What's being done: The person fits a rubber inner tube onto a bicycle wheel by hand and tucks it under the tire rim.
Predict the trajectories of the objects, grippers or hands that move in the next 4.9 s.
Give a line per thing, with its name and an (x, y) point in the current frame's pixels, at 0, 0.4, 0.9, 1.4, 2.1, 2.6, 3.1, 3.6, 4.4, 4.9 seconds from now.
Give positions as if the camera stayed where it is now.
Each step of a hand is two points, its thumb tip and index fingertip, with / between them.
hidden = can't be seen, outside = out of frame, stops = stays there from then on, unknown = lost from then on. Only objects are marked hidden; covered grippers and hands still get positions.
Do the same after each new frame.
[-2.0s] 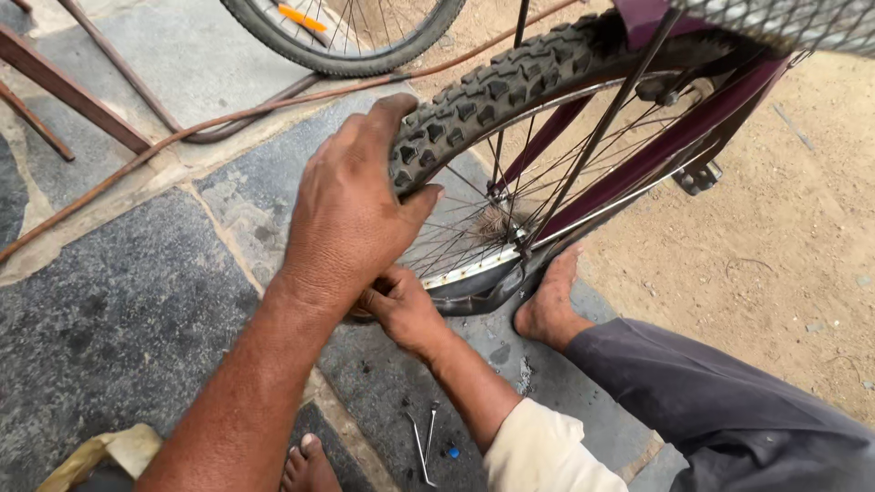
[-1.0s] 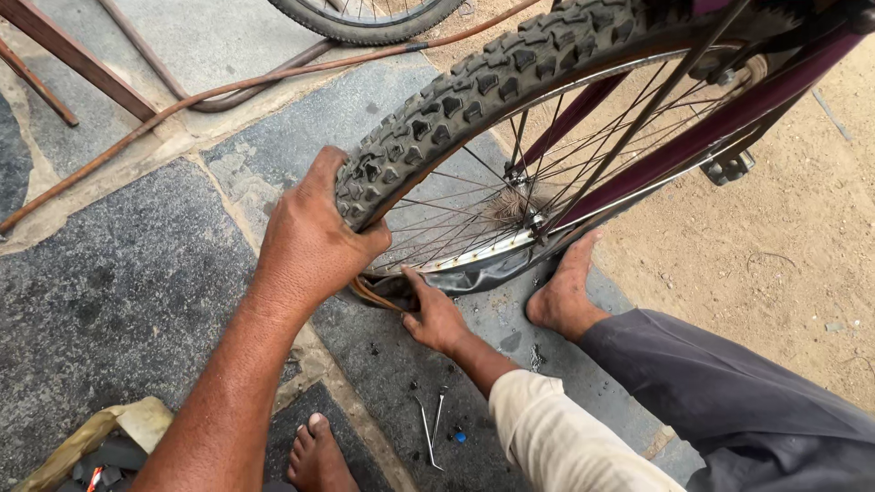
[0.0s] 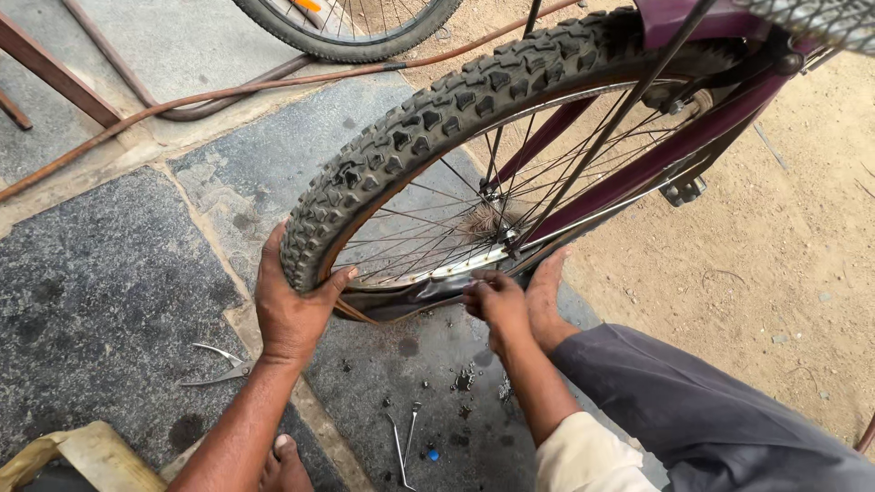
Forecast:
bicycle front wheel with knobby tire: (503, 180) (505, 182) (546, 162) (520, 167) (514, 172) (518, 166) (510, 173) (507, 182) stops
left hand: (355, 274)/(289, 228) (340, 259)/(286, 226) (482, 132)/outside (469, 227)/(496, 205) (344, 315)/(358, 279) (360, 274)/(342, 261) (368, 236)/(325, 184) (340, 293)/(330, 270) (335, 304)/(332, 275) (361, 275)/(306, 207)
right hand: (469, 279)/(468, 270) (487, 255)/(492, 260) (526, 246)/(524, 253) (372, 305)/(375, 285) (349, 302)/(337, 275) (464, 285)/(451, 258) (383, 282)/(382, 260) (368, 293)/(371, 268) (343, 300)/(350, 285) (362, 268)/(364, 249)

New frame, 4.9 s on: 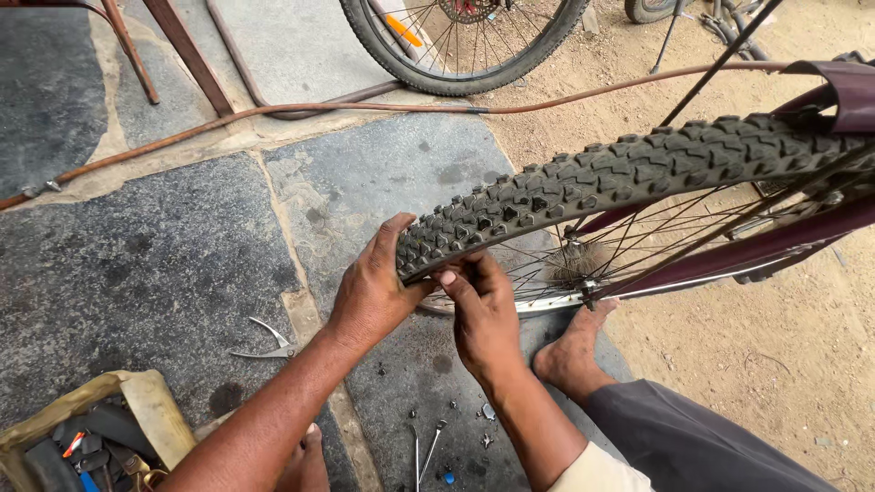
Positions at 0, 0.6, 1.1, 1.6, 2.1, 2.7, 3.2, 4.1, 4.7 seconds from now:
left hand: (442, 281)/(410, 211) (435, 274)/(423, 207) (423, 272)/(437, 227) (425, 277)/(424, 232) (417, 279)/(432, 233) (397, 299)/(380, 233) (391, 291)/(387, 238) (391, 294)/(382, 238) (389, 290)/(380, 235)
right hand: (447, 274)/(449, 258) (442, 267)/(456, 236) (439, 251)/(451, 233) (426, 297)/(444, 260) (415, 278)/(417, 258) (424, 298)/(427, 271) (426, 306)/(420, 278) (424, 305)/(421, 278) (385, 300)/(421, 267)

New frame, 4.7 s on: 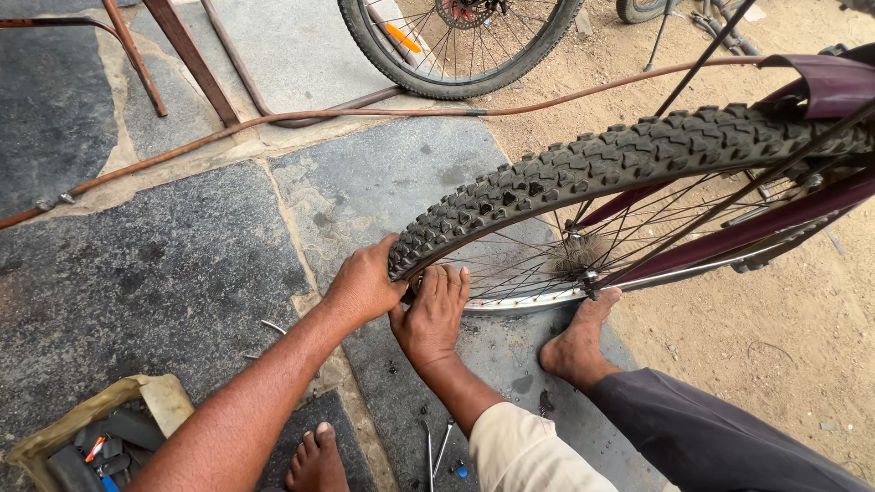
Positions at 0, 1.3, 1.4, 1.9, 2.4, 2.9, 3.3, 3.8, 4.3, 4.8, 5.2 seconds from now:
bicycle front wheel with knobby tire: (595, 216) (609, 221) (608, 223) (582, 222) (571, 230) (596, 220) (612, 223) (619, 222) (616, 217) (602, 216) (596, 215)
metal tire lever: (442, 451) (442, 451) (442, 451) (442, 451) (445, 434) (460, 345) (487, 285) (455, 303) (379, 290) (361, 293) (363, 299)
left hand: (401, 288)/(390, 235) (443, 263)/(422, 202) (435, 257)/(420, 210) (440, 258)/(429, 201) (439, 255)/(427, 201) (438, 262)/(419, 197) (453, 266)/(420, 199) (448, 254)/(441, 196) (436, 271)/(448, 182) (411, 262)/(413, 210) (413, 268)/(410, 206)
right hand: (396, 297)/(430, 264) (476, 251)/(482, 232) (478, 258)/(479, 233) (456, 432)/(445, 427) (459, 438)/(453, 424) (458, 350)/(454, 354) (478, 291)/(471, 272) (425, 299)/(415, 304) (370, 270)/(345, 274) (386, 295)/(437, 251) (391, 280)/(414, 267)

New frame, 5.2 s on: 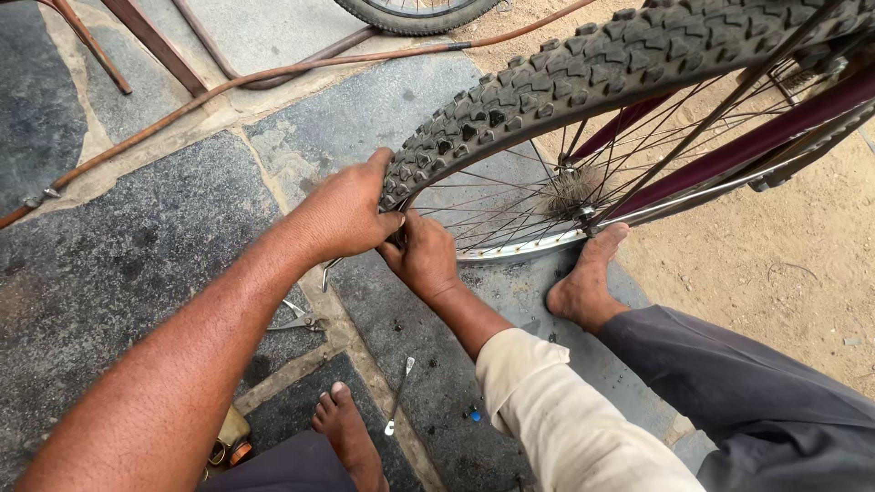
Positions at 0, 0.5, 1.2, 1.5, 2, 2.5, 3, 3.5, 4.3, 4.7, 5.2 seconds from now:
bicycle front wheel with knobby tire: (588, 144) (590, 141) (597, 148) (606, 147) (603, 150) (601, 161) (605, 161) (619, 148) (647, 146) (613, 146) (621, 149)
metal tire lever: (330, 265) (314, 266) (336, 265) (417, 265) (512, 265) (578, 265) hidden hidden (486, 279) hidden hidden
left hand: (392, 226)/(381, 159) (395, 220)/(388, 146) (398, 227)/(386, 145) (434, 187)/(409, 105) (426, 193)/(411, 128) (577, 169)/outside (548, 123)/(540, 45) (589, 89)/(595, 13) (464, 212)/(379, 128) (430, 231)/(452, 198) (408, 217)/(453, 194)
right hand: (376, 241)/(399, 224) (379, 238)/(403, 233) (373, 257)/(379, 242) (338, 245)/(331, 233) (340, 291)/(341, 325) (570, 236)/(562, 230) (566, 235)/(562, 236) (584, 232)/(577, 229) (450, 279)/(442, 249) (411, 228)/(400, 234) (422, 234)/(408, 218)

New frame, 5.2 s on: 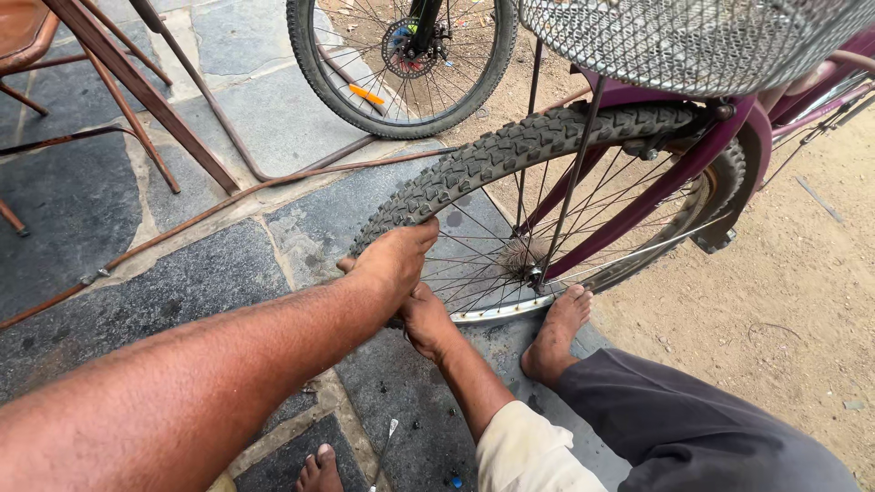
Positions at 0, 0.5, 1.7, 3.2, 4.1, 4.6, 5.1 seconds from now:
bicycle front wheel with knobby tire: (536, 221) (538, 221) (523, 218) (520, 220) (507, 220) (525, 226) (527, 226)
metal tire lever: hidden hidden (373, 322) hidden (298, 324) (457, 348) hidden
left hand: (367, 277)/(406, 260) (340, 234)/(410, 233) (378, 285)/(355, 238) (363, 316)/(363, 286) (383, 268)/(365, 229) (391, 276)/(360, 234) (491, 194)/(478, 138)
right hand: (384, 293)/(375, 281) (390, 285)/(381, 277) (363, 324)/(357, 331) (379, 317)/(386, 294) (310, 321)/(305, 323) (474, 329)/(459, 339) (529, 286)/(525, 294)

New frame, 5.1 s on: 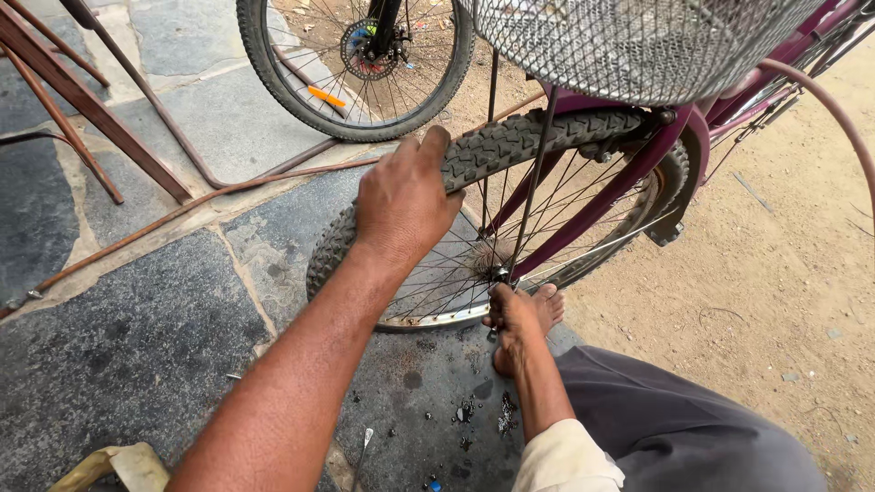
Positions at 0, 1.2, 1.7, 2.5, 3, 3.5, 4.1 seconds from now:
left hand: (458, 195)/(443, 139) (353, 300)/(328, 285) (353, 304)/(324, 272) (359, 340)/(348, 317) (357, 335)/(347, 307) (352, 344)/(334, 304) (383, 294)/(333, 233)
right hand: (499, 285)/(495, 292) (388, 335)/(384, 331) (319, 349)/(319, 339) (375, 336)/(380, 309) (381, 329)/(386, 307) (369, 339)/(381, 318) (321, 352)/(314, 364)

